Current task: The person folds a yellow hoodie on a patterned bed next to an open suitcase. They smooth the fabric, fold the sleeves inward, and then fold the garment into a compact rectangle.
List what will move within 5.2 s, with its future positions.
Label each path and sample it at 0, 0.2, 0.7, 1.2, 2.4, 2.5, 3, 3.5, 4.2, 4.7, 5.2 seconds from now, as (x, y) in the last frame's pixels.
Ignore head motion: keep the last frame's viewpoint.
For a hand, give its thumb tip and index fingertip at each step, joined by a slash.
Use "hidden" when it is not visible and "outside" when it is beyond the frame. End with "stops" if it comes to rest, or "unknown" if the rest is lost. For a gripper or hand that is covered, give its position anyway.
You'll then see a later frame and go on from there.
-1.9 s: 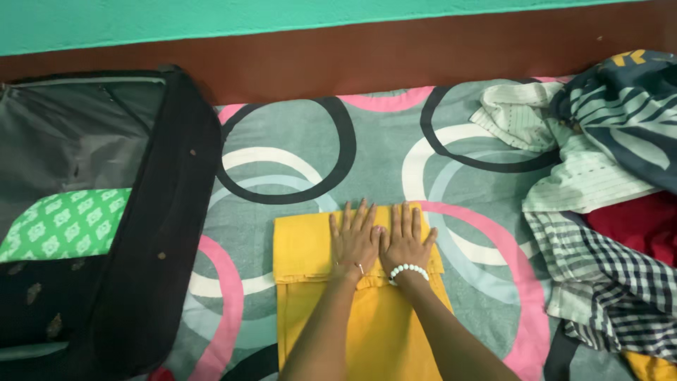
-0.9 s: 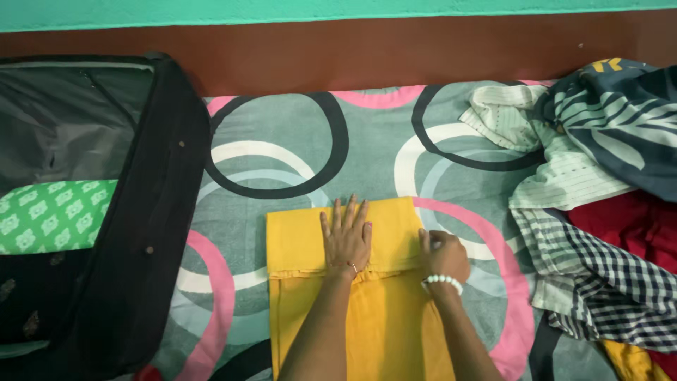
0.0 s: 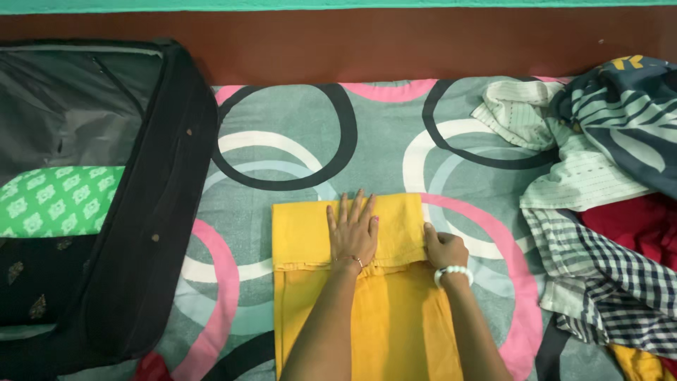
yellow hoodie: (361, 289) (360, 288) (360, 289) (361, 294) (361, 294) (361, 294) (361, 294) (361, 294) (360, 291) (361, 270) (367, 311)
left hand: (376, 219)/(372, 196) (376, 218)/(371, 196) (377, 218)/(372, 196) (377, 218)/(373, 196) (349, 233)/(327, 211) (342, 234)/(313, 213) (302, 235)/(247, 246) (334, 221)/(317, 201) (288, 231)/(262, 210) (297, 207)/(294, 195) (285, 253)/(290, 234)
right hand: (427, 227)/(428, 244) (419, 232)/(426, 244) (427, 243)/(435, 242) (394, 215)/(401, 190) (391, 236)/(418, 215) (391, 237)/(419, 215) (408, 237)/(441, 224) (337, 226)/(339, 205) (381, 238)/(371, 198) (387, 202)/(381, 174) (414, 271)/(396, 237)

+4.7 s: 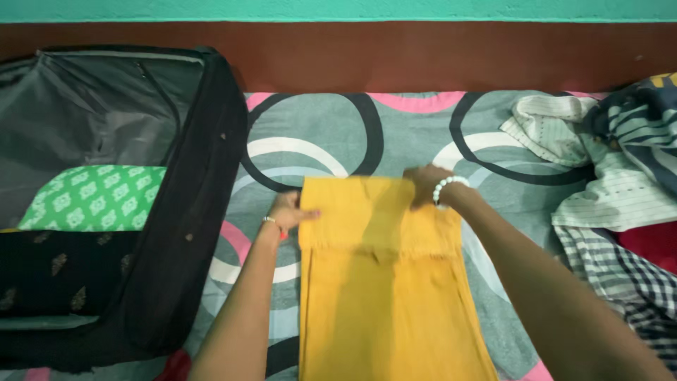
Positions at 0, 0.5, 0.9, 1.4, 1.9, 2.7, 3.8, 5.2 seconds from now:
yellow hoodie: (386, 280) (397, 323) (388, 338) (397, 334) stops
left hand: (320, 213)/(318, 202) (311, 261)/(317, 242) (294, 273)/(310, 247) (332, 253)/(337, 241) (389, 266)/(379, 236) (334, 258)/(308, 237) (403, 269)/(386, 240) (427, 341)/(394, 290)
right hand: (414, 212)/(407, 182) (443, 284)/(425, 248) (425, 333)/(393, 296) (401, 284)/(408, 245) (389, 259)/(399, 235) (406, 260)/(428, 233) (388, 281)/(391, 243) (381, 311)/(368, 275)

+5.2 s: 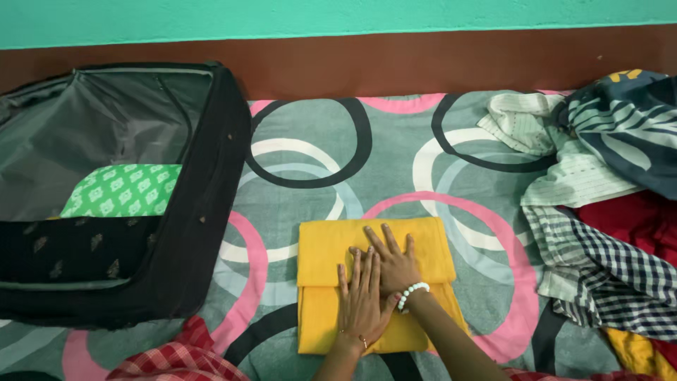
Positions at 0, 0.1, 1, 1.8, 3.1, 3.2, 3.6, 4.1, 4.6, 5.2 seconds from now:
left hand: (400, 294)/(373, 254) (400, 293)/(373, 253) (387, 243)/(385, 217) (392, 247)/(375, 219) (388, 244)/(373, 218) (389, 245)/(373, 218) (389, 245)/(373, 217) (391, 253)/(372, 219) (373, 245)/(358, 218) (358, 230)/(336, 212)
right hand: (365, 276)/(355, 247) (365, 281)/(354, 248) (388, 236)/(391, 215) (397, 243)/(400, 219) (395, 242)/(402, 217) (394, 242)/(402, 216) (395, 242)/(404, 216) stops

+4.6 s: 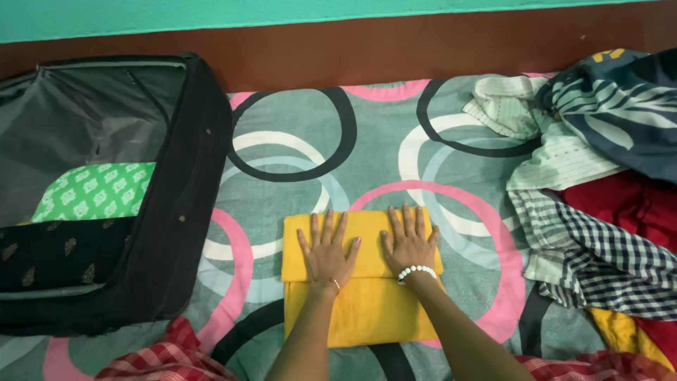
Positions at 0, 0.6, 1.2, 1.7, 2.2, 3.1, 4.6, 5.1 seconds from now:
left hand: (358, 240)/(342, 213) (343, 225)/(321, 207) (334, 228)/(314, 206) (372, 227)/(354, 207) (381, 242)/(368, 211) (340, 247)/(306, 223) (341, 252)/(323, 224) (311, 249)/(292, 225)
right hand: (384, 234)/(392, 208) (385, 234)/(393, 208) (385, 234)/(393, 207) (385, 236)/(393, 210) (385, 237)/(402, 213) (403, 243)/(429, 220) (381, 253)/(395, 227) (426, 253)/(443, 237)

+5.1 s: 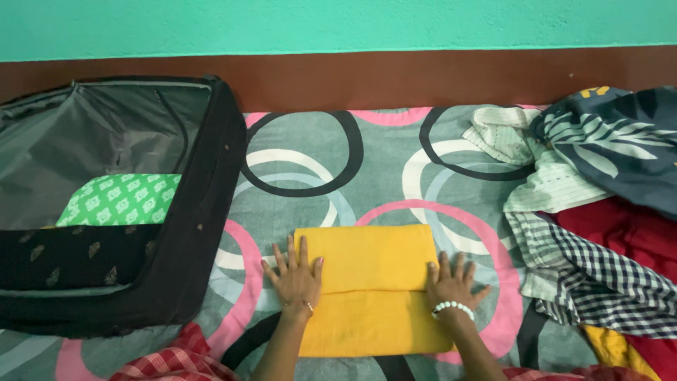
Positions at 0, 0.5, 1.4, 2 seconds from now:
left hand: (320, 258)/(301, 235) (376, 245)/(367, 224) (378, 251)/(370, 228) (327, 261)/(332, 236)
right hand: (430, 265)/(445, 249) (378, 248)/(383, 226) (379, 252)/(383, 230) (402, 257)/(394, 230)

